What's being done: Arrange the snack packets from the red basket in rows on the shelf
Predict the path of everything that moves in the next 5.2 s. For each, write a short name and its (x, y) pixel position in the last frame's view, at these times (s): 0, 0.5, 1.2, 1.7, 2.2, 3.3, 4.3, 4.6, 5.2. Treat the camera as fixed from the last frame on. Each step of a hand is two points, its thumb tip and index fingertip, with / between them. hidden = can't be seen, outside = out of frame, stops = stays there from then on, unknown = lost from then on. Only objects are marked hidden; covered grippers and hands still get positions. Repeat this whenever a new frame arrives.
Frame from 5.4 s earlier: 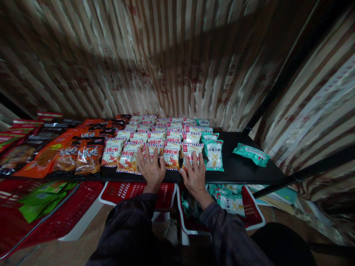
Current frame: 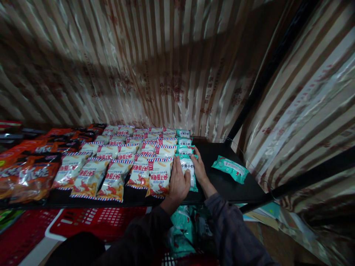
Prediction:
left hand: (187, 170)/(179, 157) (187, 168)/(177, 155) (188, 173)/(180, 159) (192, 170)/(188, 156) (192, 163)/(188, 152) (193, 164)/(190, 153) (192, 191)/(191, 176) (183, 190)/(186, 176) (167, 184)/(162, 167)
right hand: (191, 155)/(194, 147) (202, 151)/(199, 146) (204, 155)/(198, 150) (203, 143)/(195, 142) (196, 135)/(189, 138) (199, 141)/(194, 140) (194, 183)/(198, 168) (189, 179)/(197, 165) (182, 176)/(190, 162)

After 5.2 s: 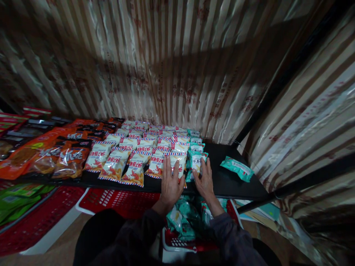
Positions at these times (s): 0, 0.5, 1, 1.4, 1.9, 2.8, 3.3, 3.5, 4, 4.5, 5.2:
left hand: (181, 175)/(180, 160) (186, 174)/(183, 159) (184, 177)/(182, 162) (180, 173)/(181, 161) (182, 172)/(182, 160) (187, 151)/(186, 142) (186, 148)/(184, 141) stops
right hand: (194, 170)/(202, 158) (193, 170)/(200, 158) (192, 174)/(198, 161) (184, 176)/(183, 164) (194, 176)/(194, 163) (194, 162)/(194, 152) (189, 154)/(189, 146) stops

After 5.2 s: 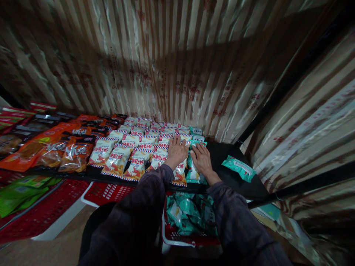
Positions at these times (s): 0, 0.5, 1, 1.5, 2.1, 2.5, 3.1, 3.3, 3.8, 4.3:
teal and white snack packet: hidden hidden hidden hidden (178, 216) (181, 219) (189, 217) (192, 220) (194, 216) (192, 220)
left hand: (188, 145)/(184, 140) (188, 144)/(184, 141) (192, 152)/(189, 145) (196, 209)/(203, 198) (179, 221)/(181, 212) (178, 217)/(179, 213) (185, 216)/(189, 212) (188, 220)/(192, 214) (186, 215)/(183, 203) (191, 211)/(185, 201)
right hand: (191, 152)/(192, 146) (192, 152)/(193, 146) (196, 153)/(195, 147) (196, 207)/(191, 190) (191, 223)/(187, 217) (189, 222)/(186, 218) (195, 208)/(189, 208) (196, 209)/(191, 209) (197, 211)/(198, 193) (200, 213)/(199, 202)

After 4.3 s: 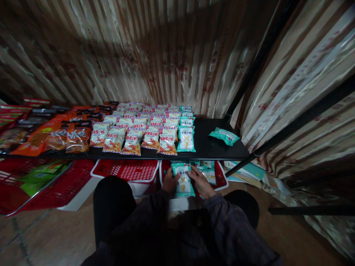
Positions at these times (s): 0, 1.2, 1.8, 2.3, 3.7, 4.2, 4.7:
teal and white snack packet: (183, 180) (186, 180) (185, 174) (180, 163) (178, 168) (183, 163) (185, 162)
left hand: (182, 174)/(178, 168) (180, 175)/(178, 173) (178, 156)/(177, 161) (170, 147)/(170, 151) (169, 149)/(168, 151) (174, 150)/(168, 150) (182, 153)/(184, 151)
right hand: (188, 173)/(188, 167) (193, 161)/(195, 164) (197, 157)/(193, 161) (192, 176)/(188, 178) (193, 179)/(196, 184) (196, 180)/(196, 183) (191, 186)/(188, 185)

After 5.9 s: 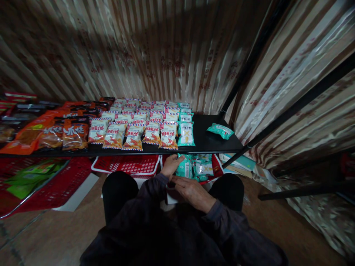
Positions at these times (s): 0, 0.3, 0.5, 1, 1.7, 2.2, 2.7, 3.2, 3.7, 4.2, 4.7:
teal and white snack packet: (184, 167) (182, 166) (182, 165) (186, 172) (187, 168) (187, 160) (184, 156) (185, 154) (188, 157) (192, 157) (192, 159)
left hand: (189, 157)/(182, 160) (180, 151)/(178, 155) (178, 150)/(177, 151) (185, 156)/(185, 156) (184, 153)/(186, 156) (188, 161)/(187, 157) (186, 156)/(183, 152) (189, 157)/(185, 151) (185, 155)/(186, 152) (188, 160)/(187, 153) (190, 166)/(193, 157)
right hand: (175, 189)/(169, 193) (179, 188)/(175, 188) (190, 176)/(190, 168) (195, 156)/(197, 160) (198, 153)/(199, 158) (201, 147)/(197, 151) (192, 165)/(192, 165) (195, 171)/(189, 156) (188, 173)/(193, 156) (193, 174)/(196, 157) (196, 168)/(194, 160)

